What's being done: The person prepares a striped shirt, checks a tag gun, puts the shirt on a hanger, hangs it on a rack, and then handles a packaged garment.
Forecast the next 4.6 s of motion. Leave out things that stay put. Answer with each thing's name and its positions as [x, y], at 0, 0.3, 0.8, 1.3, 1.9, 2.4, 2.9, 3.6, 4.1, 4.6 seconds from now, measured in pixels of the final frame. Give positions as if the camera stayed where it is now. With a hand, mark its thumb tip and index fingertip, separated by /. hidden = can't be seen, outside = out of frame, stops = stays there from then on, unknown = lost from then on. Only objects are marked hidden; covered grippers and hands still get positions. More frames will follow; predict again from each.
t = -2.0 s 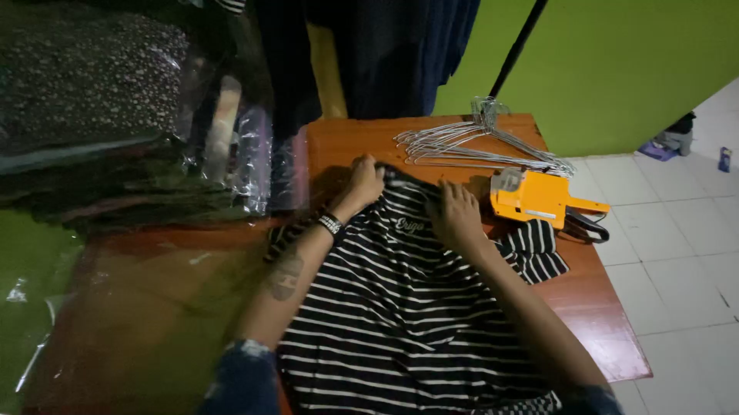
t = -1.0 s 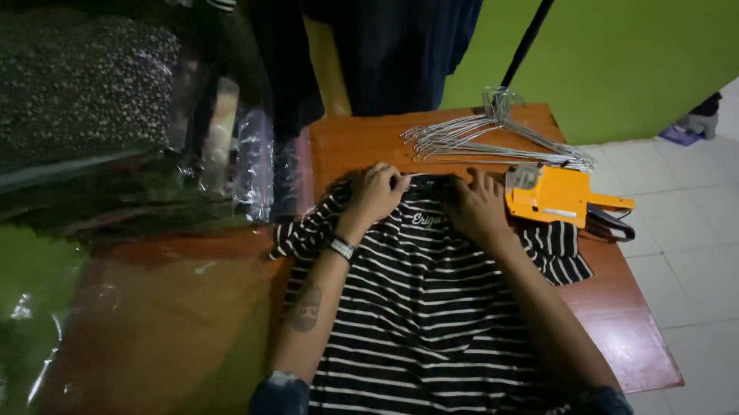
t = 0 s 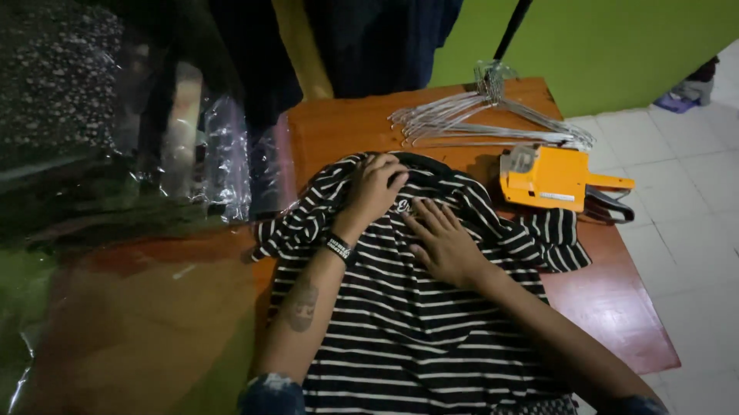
orange price tag gun: [555, 179] [555, 179] [555, 179] [555, 179] [552, 185] [560, 191] [572, 180] [470, 107] [467, 89] [477, 118]
left hand: [405, 175]/[403, 170] [405, 177]/[397, 158] [422, 194]/[398, 155] [424, 193]/[411, 170] [444, 162]/[441, 162] [430, 148]/[429, 147] [436, 152]/[436, 148] [434, 150]/[401, 104] [457, 158]/[435, 120] [392, 121]/[340, 71]
right hand: [412, 248]/[405, 213] [412, 264]/[403, 230] [441, 224]/[443, 203] [447, 229]/[450, 216] [545, 221]/[575, 148] [568, 231]/[583, 149] [570, 224]/[598, 140] [462, 142]/[523, 97] [471, 166]/[481, 114] [526, 173]/[546, 111]

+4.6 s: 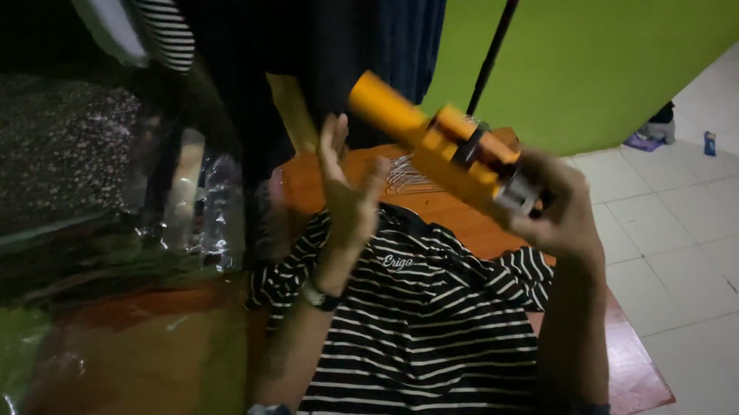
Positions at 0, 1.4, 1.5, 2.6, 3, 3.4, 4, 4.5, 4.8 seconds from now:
orange price tag gun: [456, 156] [352, 173] [350, 175] [343, 183] [353, 182] [367, 156] [364, 168] [361, 172] [355, 176]
left hand: [382, 159]/[335, 116] [210, 147]/[221, 122] [207, 146]/[226, 122] [199, 152]/[230, 136] [214, 154]/[240, 141] [305, 145]/[320, 126] [284, 142]/[309, 122] [305, 148]/[317, 137] [285, 164]/[305, 148]
right hand: [502, 203]/[515, 150] [449, 189]/[453, 172] [447, 190]/[447, 175] [437, 196]/[432, 182] [440, 201]/[435, 187] [466, 189]/[466, 174] [456, 190]/[455, 179] [459, 191]/[455, 181] [454, 186]/[449, 175]

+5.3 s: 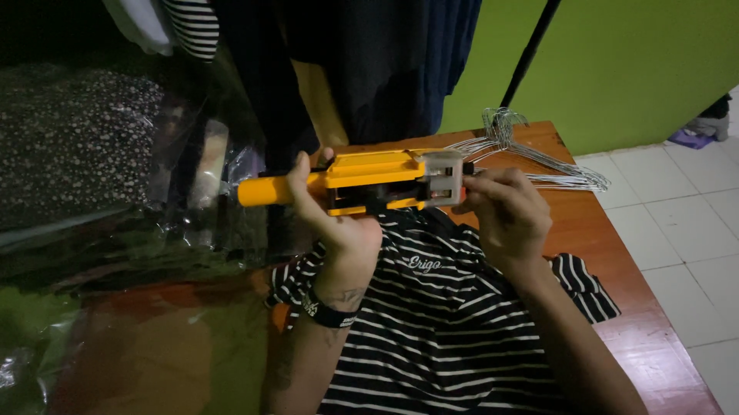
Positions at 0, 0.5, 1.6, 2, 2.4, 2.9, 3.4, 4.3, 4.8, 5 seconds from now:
left hand: [341, 187]/[313, 161] [296, 172]/[311, 157] [291, 163]/[315, 159] [293, 161]/[315, 158] [294, 162]/[312, 160] [283, 160]/[308, 157] [277, 160]/[300, 150] [277, 160]/[306, 157] stops
right hand: [472, 188]/[469, 178] [467, 192]/[462, 181] [455, 199]/[456, 181] [459, 198]/[456, 184] [455, 203]/[455, 186] [458, 204]/[456, 188] [461, 208]/[461, 194] [472, 209]/[478, 194] [470, 205]/[478, 202] [470, 211]/[477, 195]

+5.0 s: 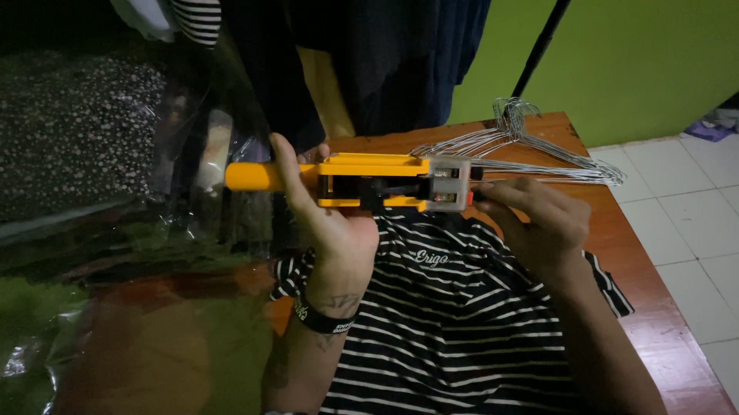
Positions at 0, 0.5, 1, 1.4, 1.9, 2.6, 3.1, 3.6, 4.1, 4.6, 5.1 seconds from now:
left hand: [274, 151]/[310, 147] [278, 149]/[318, 146] [273, 152]/[309, 146] [281, 153]/[313, 144] [276, 149]/[314, 153] [272, 147]/[313, 152] [278, 154]/[316, 149] [274, 155]/[313, 149] [310, 178]/[288, 144] [280, 158]/[307, 142] [279, 161]/[309, 138]
right hand: [478, 202]/[485, 187] [478, 205]/[489, 191] [471, 211]/[478, 190] [482, 217]/[494, 207] [481, 213]/[481, 197] [479, 207]/[483, 201] [478, 208]/[488, 190] [473, 206]/[482, 193] [474, 199]/[480, 187] [473, 206]/[481, 185] [475, 208]/[484, 181]

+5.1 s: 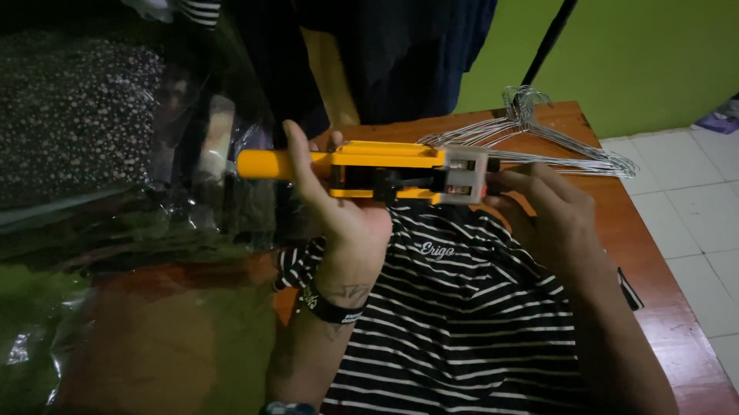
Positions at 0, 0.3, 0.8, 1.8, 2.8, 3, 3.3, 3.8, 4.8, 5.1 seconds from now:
left hand: [287, 151]/[316, 129] [294, 131]/[327, 136] [292, 157]/[311, 128] [307, 164]/[307, 130] [305, 158]/[323, 131] [295, 148]/[329, 134] [299, 157]/[316, 129] [368, 173]/[321, 132] [306, 152]/[325, 131] [312, 161]/[307, 127]
right hand: [483, 203]/[494, 176] [484, 205]/[493, 189] [486, 205]/[500, 187] [492, 199]/[502, 191] [490, 198]/[503, 189] [485, 199]/[499, 189] [492, 196]/[500, 191] [493, 195]/[508, 194] [488, 201]/[504, 190] [495, 191]/[507, 185]

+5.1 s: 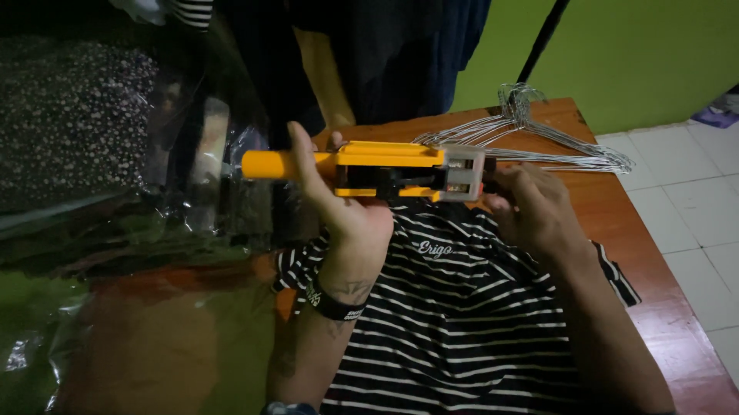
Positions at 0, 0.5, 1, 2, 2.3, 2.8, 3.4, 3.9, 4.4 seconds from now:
left hand: [304, 162]/[299, 128] [299, 157]/[320, 141] [362, 177]/[314, 145] [388, 179]/[319, 139] [386, 181]/[310, 141] [384, 180]/[304, 146] [390, 184]/[315, 143] [384, 183]/[311, 147] [302, 151]/[323, 139]
right hand: [488, 191]/[500, 184] [473, 208]/[480, 193] [473, 205]/[482, 188] [483, 203]/[489, 185] [481, 199]/[482, 183] [484, 198]/[486, 188] [484, 208]/[490, 191] [482, 205]/[486, 193] [483, 200]/[493, 197]

